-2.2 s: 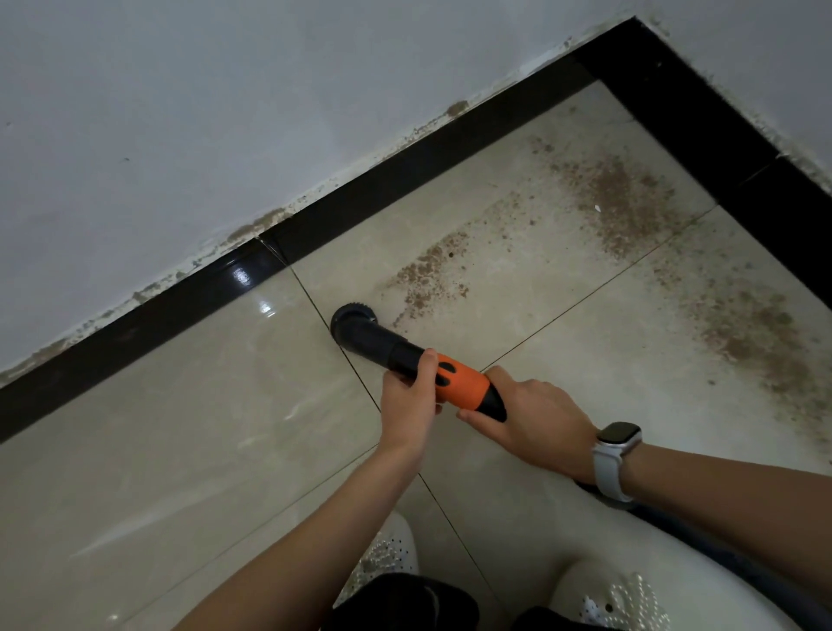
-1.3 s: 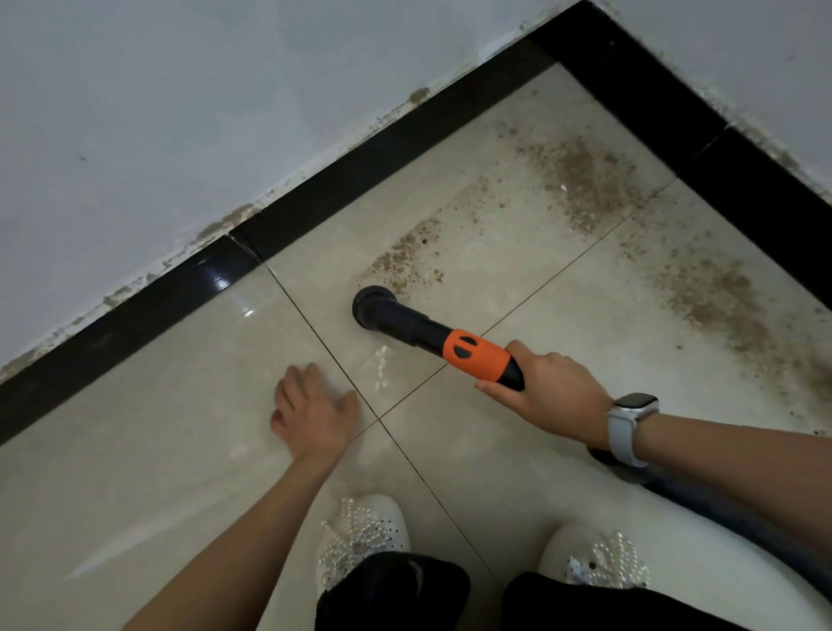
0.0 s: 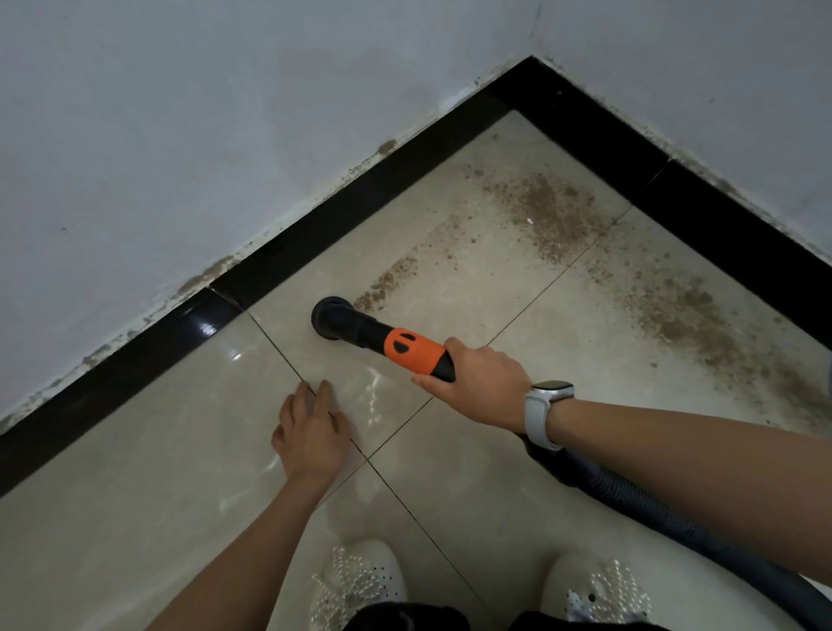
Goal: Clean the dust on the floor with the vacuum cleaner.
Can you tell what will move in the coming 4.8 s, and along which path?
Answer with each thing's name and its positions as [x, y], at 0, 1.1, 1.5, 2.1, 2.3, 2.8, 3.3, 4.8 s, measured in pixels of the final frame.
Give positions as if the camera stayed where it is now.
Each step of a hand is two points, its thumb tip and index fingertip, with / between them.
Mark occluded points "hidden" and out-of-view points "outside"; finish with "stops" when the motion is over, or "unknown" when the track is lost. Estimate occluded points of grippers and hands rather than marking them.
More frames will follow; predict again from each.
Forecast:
black and orange vacuum wand with brush nozzle and hose: [417, 353] [488, 302] [511, 295] [486, 399] [534, 354] [527, 399] [627, 332] [498, 268]
left hand: [337, 414]/[323, 382] [368, 413]/[325, 368] [368, 411]/[336, 356] [366, 413]/[335, 366] [365, 403]/[336, 365] [372, 399]/[346, 363] [448, 375]/[420, 320] [416, 363]/[383, 299]
right hand: [414, 371]/[449, 362] [479, 323]/[514, 321] [502, 313]/[532, 314] [491, 417]/[514, 394] [531, 374]/[562, 365] [531, 421]/[557, 402] [616, 349]/[647, 356] [492, 285]/[522, 284]

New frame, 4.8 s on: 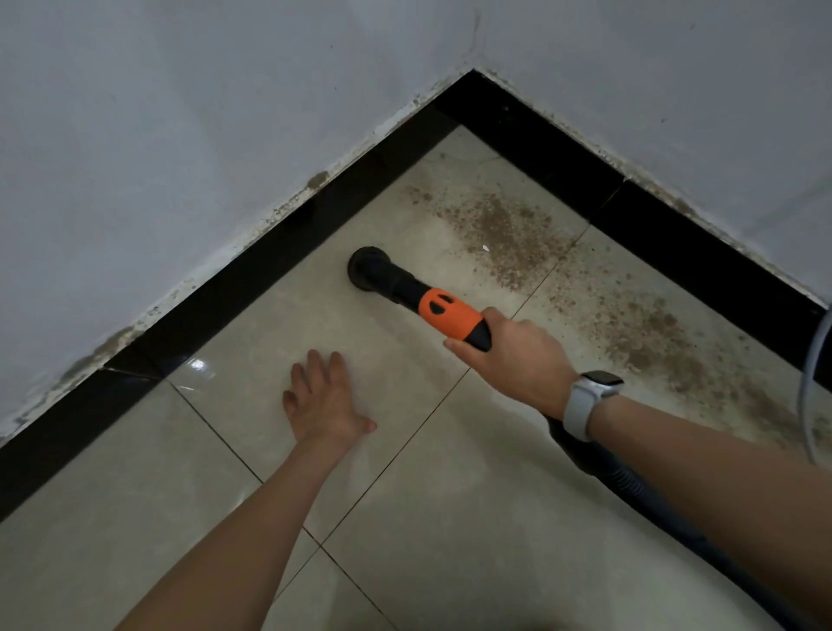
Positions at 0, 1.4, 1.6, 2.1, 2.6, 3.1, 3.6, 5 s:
black and orange vacuum wand with brush nozzle and hose: [452, 315] [439, 516] [466, 472] [612, 383] [527, 301] [509, 255] [465, 242] [506, 191]
left hand: [372, 419]/[330, 349] [248, 454]/[223, 436] [293, 458]/[265, 431] [400, 453]/[384, 410] [439, 341]/[427, 335] [502, 223]/[460, 216] [453, 216]/[420, 217] [499, 167]/[483, 177]
right hand: [446, 336]/[481, 330] [450, 546]/[473, 502] [469, 503]/[498, 469] [604, 407]/[637, 413] [521, 323]/[552, 330] [524, 323]/[540, 317] [472, 289]/[498, 293] [504, 227]/[530, 237]

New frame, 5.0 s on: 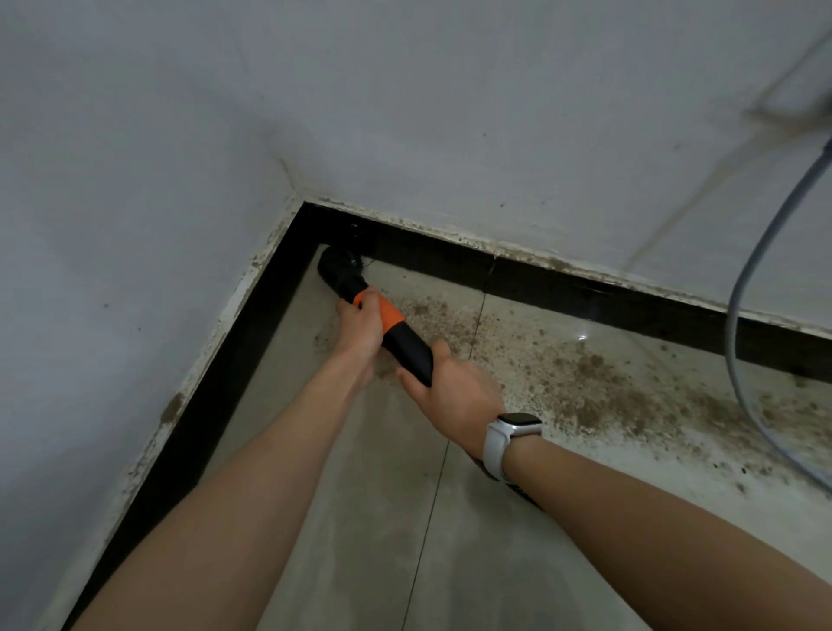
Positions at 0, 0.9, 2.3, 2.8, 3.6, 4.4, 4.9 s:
black and orange vacuum wand with brush nozzle and hose: [387, 316] [522, 355] [390, 365] [392, 373] [423, 415] [412, 376] [437, 472]
left hand: [371, 290]/[361, 297] [501, 326]/[482, 331] [376, 338]/[355, 339] [379, 347]/[358, 346] [400, 384]/[376, 383] [398, 348]/[381, 348] [411, 438]/[381, 429]
right hand: [399, 365]/[429, 362] [535, 413]/[565, 418] [393, 421]/[423, 422] [389, 438]/[419, 441] [434, 482]/[468, 477] [413, 438]/[445, 438] [457, 547]/[493, 538]

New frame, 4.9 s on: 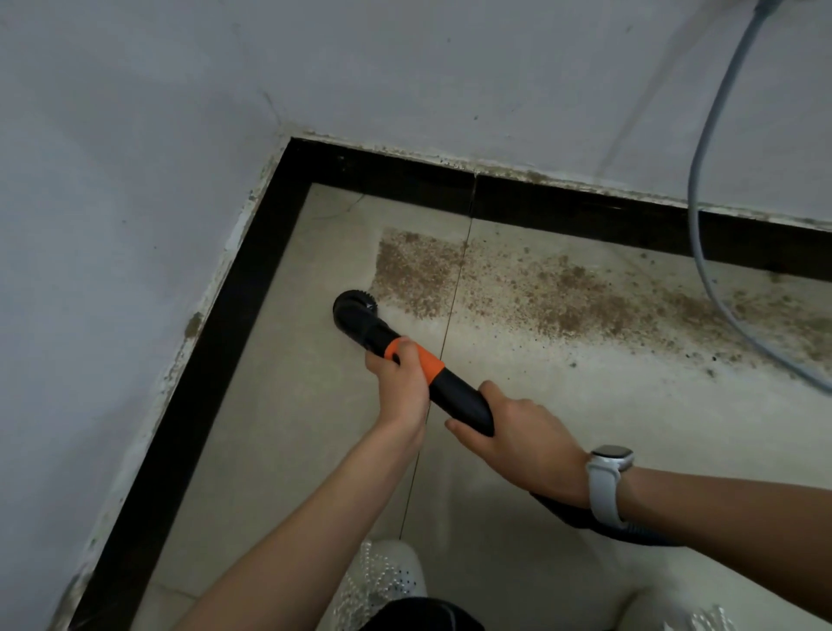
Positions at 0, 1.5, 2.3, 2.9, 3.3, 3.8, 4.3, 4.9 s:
black and orange vacuum wand with brush nozzle and hose: [428, 364] [443, 362] [466, 287] [449, 345] [485, 402] [495, 348] [487, 277] [461, 325]
left hand: [404, 340]/[379, 339] [419, 332]/[391, 332] [453, 263]/[445, 270] [427, 318]/[397, 320] [459, 370]/[425, 369] [475, 315]/[444, 318] [476, 255]/[458, 257] [442, 292]/[411, 298]
right hand: [445, 417]/[476, 409] [456, 414]/[487, 408] [469, 336]/[496, 342] [461, 400]/[491, 398] [498, 460]/[529, 453] [500, 403]/[531, 408] [483, 327]/[509, 335] [468, 374]/[491, 376]

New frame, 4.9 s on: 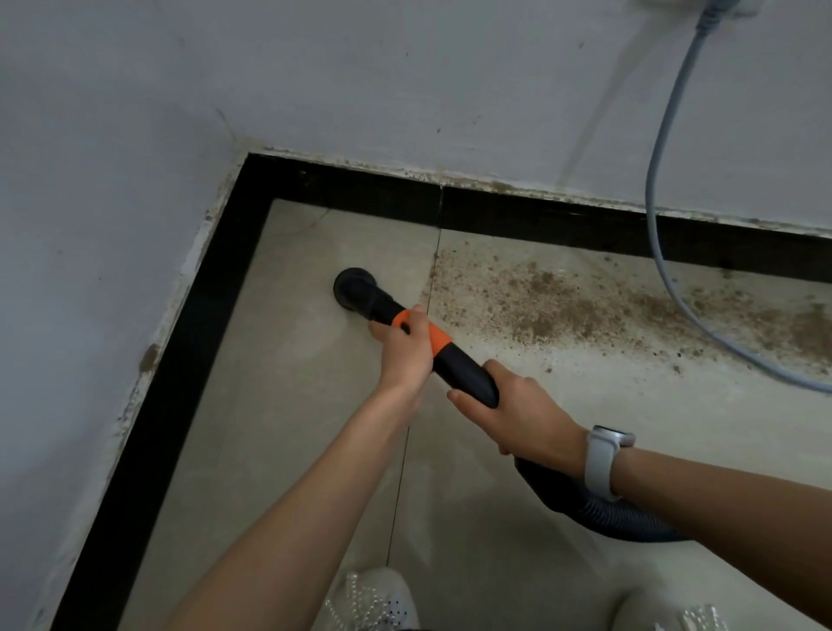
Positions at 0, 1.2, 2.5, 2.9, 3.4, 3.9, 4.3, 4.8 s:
black and orange vacuum wand with brush nozzle and hose: [437, 340] [452, 376] [517, 397] [500, 413] [508, 274] [501, 268] [515, 360] [539, 355]
left hand: [415, 307]/[384, 314] [382, 402]/[344, 336] [344, 428]/[319, 380] [348, 413]/[323, 371] [390, 406]/[357, 337] [390, 409]/[358, 338] [389, 406]/[357, 336] [388, 404]/[360, 348]
right hand: [447, 390]/[470, 390] [495, 420]/[512, 417] [490, 400]/[497, 373] [475, 420]/[480, 395] [488, 274]/[498, 260] [481, 274]/[494, 266] [494, 362]/[497, 338] [521, 353]/[525, 337]

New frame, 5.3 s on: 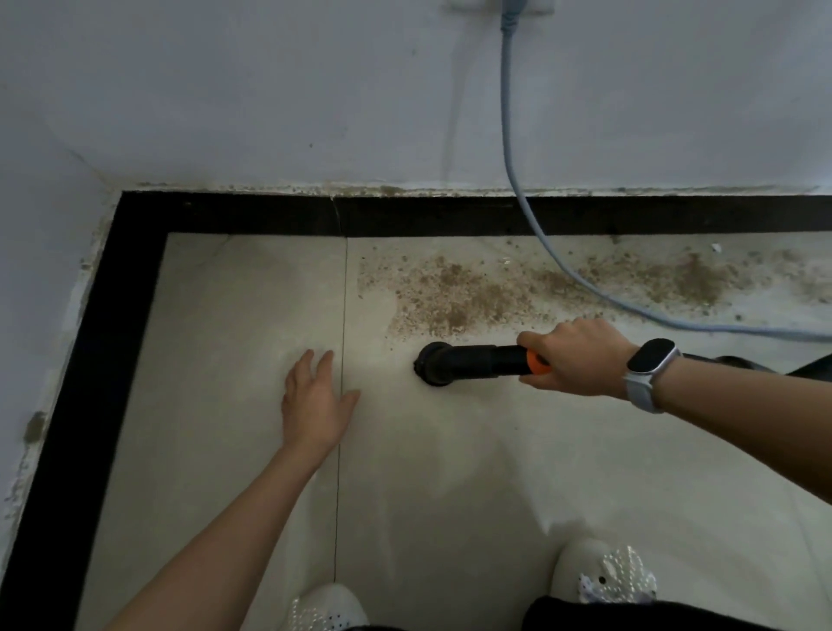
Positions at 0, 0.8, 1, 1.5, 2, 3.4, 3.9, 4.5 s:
black and orange vacuum wand with brush nozzle and hose: [539, 362] [435, 329] [419, 331] [416, 308] [452, 292] [544, 317] [422, 344] [427, 316]
left hand: [352, 388]/[321, 351] [375, 337]/[384, 305] [378, 337]/[377, 303] [414, 279]/[345, 272] [454, 268]/[383, 254] [540, 298]/[492, 282] [419, 327]/[386, 318] [426, 300]/[395, 294]
right hand: [514, 368]/[518, 343] [500, 361]/[508, 337] [480, 360]/[490, 337] [447, 346]/[467, 335] [477, 335]/[499, 326] [562, 363]/[580, 356] [448, 405]/[475, 395] [449, 372]/[477, 365]

